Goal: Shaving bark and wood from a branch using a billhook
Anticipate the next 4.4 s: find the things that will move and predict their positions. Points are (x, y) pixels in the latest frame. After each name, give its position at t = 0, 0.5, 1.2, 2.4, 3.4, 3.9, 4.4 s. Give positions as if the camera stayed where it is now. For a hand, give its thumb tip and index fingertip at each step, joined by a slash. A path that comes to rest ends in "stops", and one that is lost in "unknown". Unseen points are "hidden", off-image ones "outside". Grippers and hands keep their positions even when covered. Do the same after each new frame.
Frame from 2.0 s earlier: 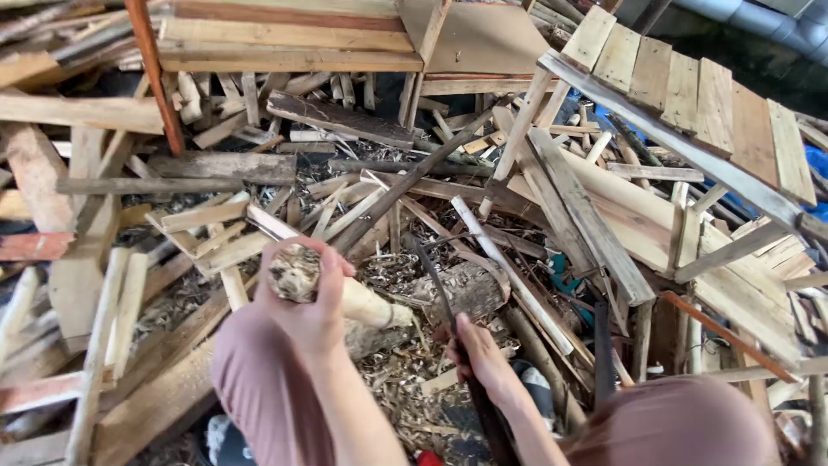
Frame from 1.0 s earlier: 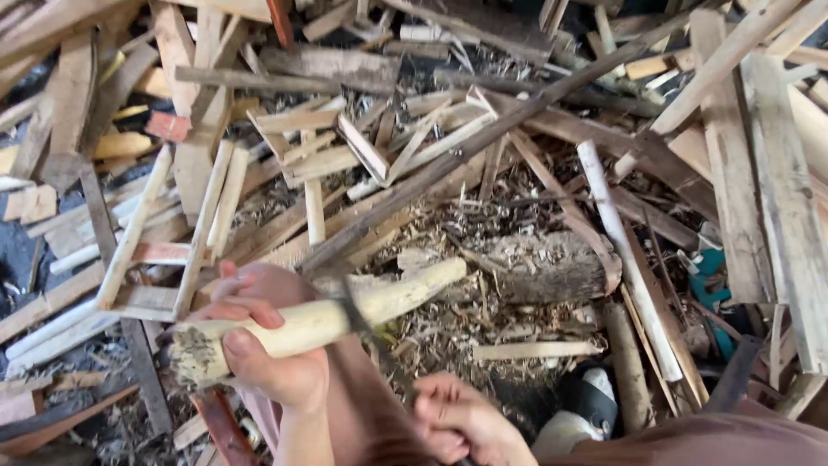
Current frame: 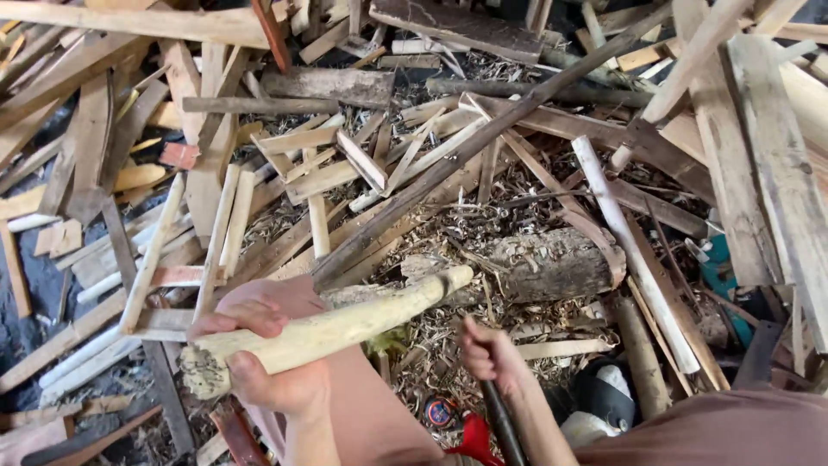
pale peeled branch: (336, 329) (332, 312) (322, 291) (343, 316) (345, 330) (342, 336) (344, 339)
billhook with long dark handle: (484, 369) (471, 381) (494, 354) (438, 398) (477, 373) (478, 358) (456, 381)
left hand: (240, 356)/(230, 322) (245, 296)/(208, 281) (200, 261)/(170, 274) (238, 320)/(247, 298) (238, 353)/(252, 329) (239, 386)/(254, 339) (241, 419)/(249, 348)
right hand: (466, 320)/(477, 336) (446, 340)/(456, 351) (477, 297)/(476, 317) (420, 358)/(427, 389) (457, 326)/(466, 343) (464, 309)/(463, 329) (442, 335)/(438, 368)

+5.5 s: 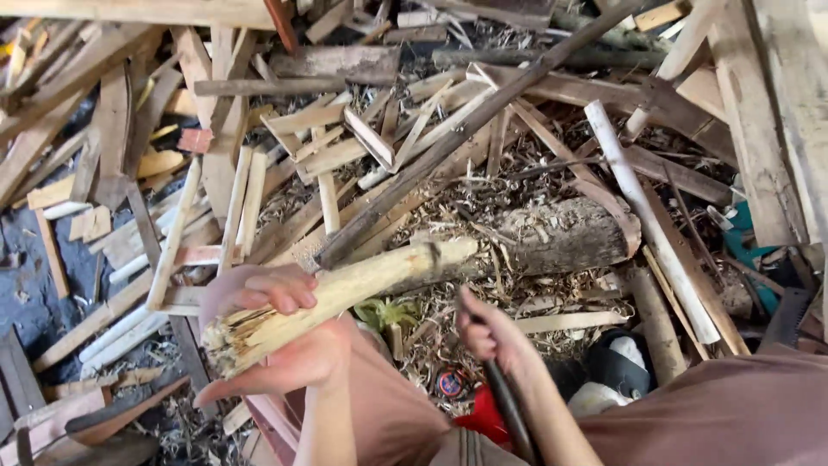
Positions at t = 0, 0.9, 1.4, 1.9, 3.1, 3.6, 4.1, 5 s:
pale peeled branch: (347, 287) (362, 307) (356, 301) (345, 295) (336, 307) (333, 307) (328, 307) (335, 337)
billhook with long dark handle: (483, 343) (499, 337) (483, 348) (440, 357) (434, 350) (466, 365) (482, 325) (476, 355)
left hand: (214, 415)/(273, 306) (212, 449)/(294, 356) (206, 438)/(274, 341) (215, 424)/(269, 317) (233, 413)/(267, 314) (225, 421)/(255, 317) (222, 420)/(251, 316) outside/(292, 371)
right hand: (467, 290)/(469, 311) (482, 283)/(486, 308) (465, 293)/(471, 323) (426, 319)/(439, 355) (438, 321)/(428, 366) (429, 327)/(422, 338) (464, 280)/(464, 303) (459, 312)/(464, 338)

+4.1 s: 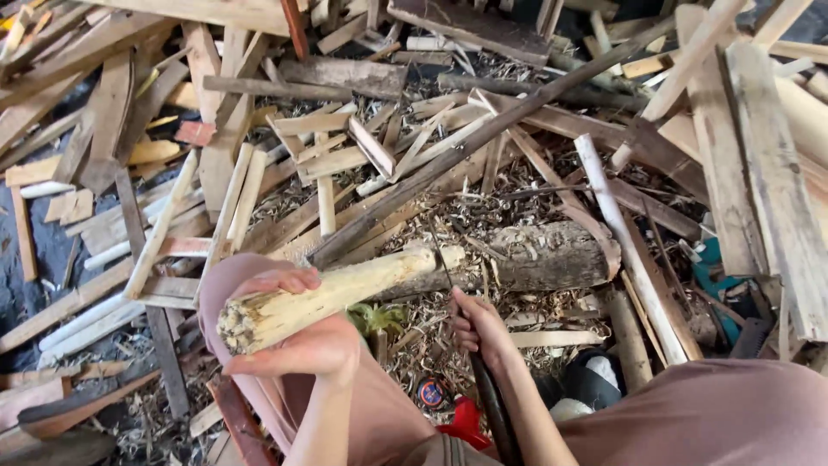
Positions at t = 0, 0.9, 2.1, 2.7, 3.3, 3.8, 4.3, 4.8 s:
pale peeled branch: (344, 287) (353, 312) (353, 305) (336, 306) (329, 310) (347, 308) (352, 312) (359, 312)
billhook with long dark handle: (470, 337) (463, 363) (476, 345) (480, 345) (464, 354) (478, 347) stops
left hand: (232, 381)/(272, 286) (237, 424)/(309, 340) (239, 412)/(312, 321) (187, 359)/(214, 344) (181, 370)/(212, 356) (207, 367)/(238, 364) (203, 366)/(231, 366) (226, 367)/(242, 375)
right hand: (456, 291)/(454, 313) (450, 320)/(453, 345) (474, 294)/(448, 333) (475, 303)/(465, 320) (459, 312)/(450, 336) (472, 299)/(463, 318) stops

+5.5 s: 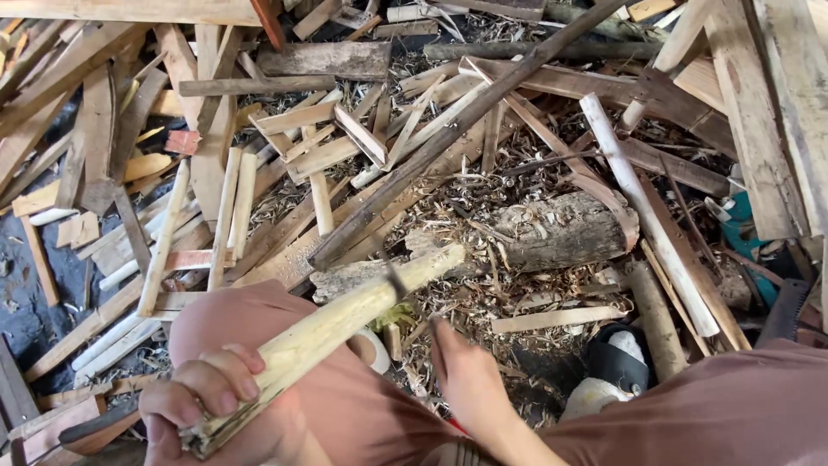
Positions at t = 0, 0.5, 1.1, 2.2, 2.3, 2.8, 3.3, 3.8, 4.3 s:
pale peeled branch: (330, 326) (319, 318) (312, 325) (279, 358) (273, 360) (263, 363) (277, 362) (311, 264) (194, 333)
billhook with long dark handle: (442, 362) (427, 349) (473, 337) (443, 392) (461, 360) (491, 320) (488, 282) (482, 304) (482, 321)
left hand: (155, 417)/(198, 421) (125, 418)/(171, 393) (151, 463)/(176, 388) (173, 430)/(143, 366) (158, 438)/(127, 379) (150, 405)/(178, 355) (248, 400)/(251, 344) (328, 259)/(300, 237) (94, 372)/(101, 306)
right hand: (435, 343)/(435, 327) (424, 352)/(416, 331) (451, 310)/(452, 335) (438, 352)/(432, 407) (451, 317)/(445, 367) (480, 279)/(470, 325) (488, 267)/(465, 301) (471, 284)/(458, 309) (465, 297)/(470, 297)

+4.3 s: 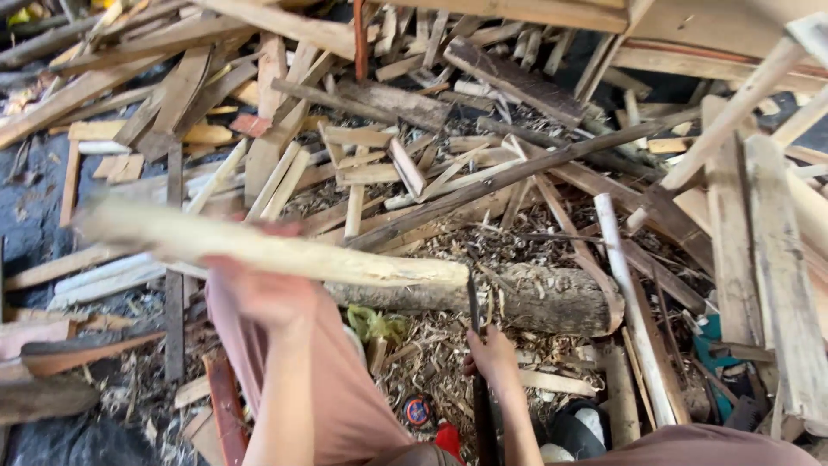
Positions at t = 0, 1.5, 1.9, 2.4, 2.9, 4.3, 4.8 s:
pale peeled branch: (285, 254) (471, 299) (487, 298) (401, 266) (422, 262) (430, 271) (435, 268)
billhook with long dark handle: (480, 362) (486, 398) (480, 381) (484, 362) (513, 334) (454, 341) (454, 351)
left hand: (213, 250)/(231, 208) (480, 323)/(492, 314) (483, 337)/(478, 260) (406, 301)/(377, 252) (435, 291)/(397, 242) (415, 330)/(386, 278) (415, 323)/(390, 270)
right hand: (471, 334)/(474, 338) (475, 328)/(487, 310) (484, 328)/(511, 289) (464, 335)/(506, 313) (500, 340)/(482, 321) (444, 340)/(434, 350) (449, 347)/(439, 355)

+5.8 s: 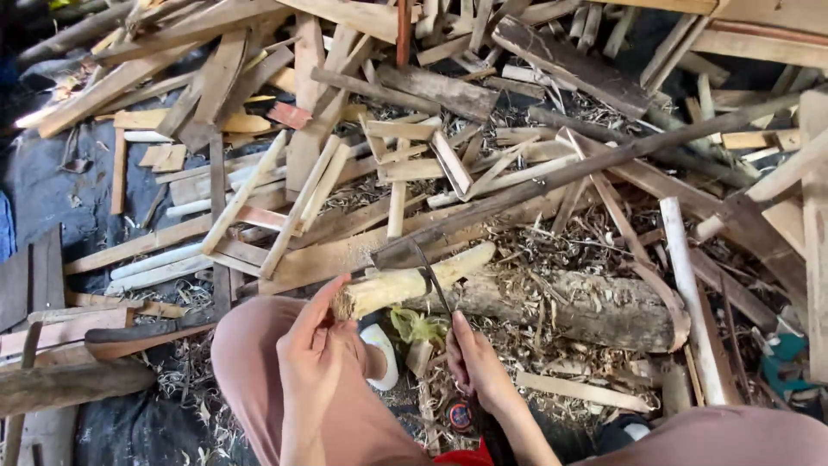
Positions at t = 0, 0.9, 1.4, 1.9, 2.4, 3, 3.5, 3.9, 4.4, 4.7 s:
pale peeled branch: (411, 282) (426, 282) (426, 283) (404, 281) (393, 226) (441, 250) (456, 249) (439, 246) (439, 229) (400, 274)
billhook with long dark handle: (461, 343) (444, 360) (484, 356) (465, 358) (480, 353) (476, 372) (488, 369) (489, 362) (491, 345) (486, 357)
left hand: (346, 330)/(338, 278) (369, 312)/(359, 268) (386, 322)/(356, 265) (370, 305)/(326, 257) (337, 211)/(336, 145) (395, 204)/(386, 182) (405, 221)/(394, 195) (398, 202)/(377, 176) (408, 187)/(390, 154) (395, 228)/(394, 223)
right hand: (460, 319)/(458, 359) (452, 355)/(456, 399) (476, 320)/(474, 356) (467, 336)/(466, 380) (480, 338)/(474, 380) (469, 332)/(464, 366) (484, 330)/(483, 374) (487, 321)/(480, 359) (496, 331)/(470, 368) (487, 346)/(457, 365)

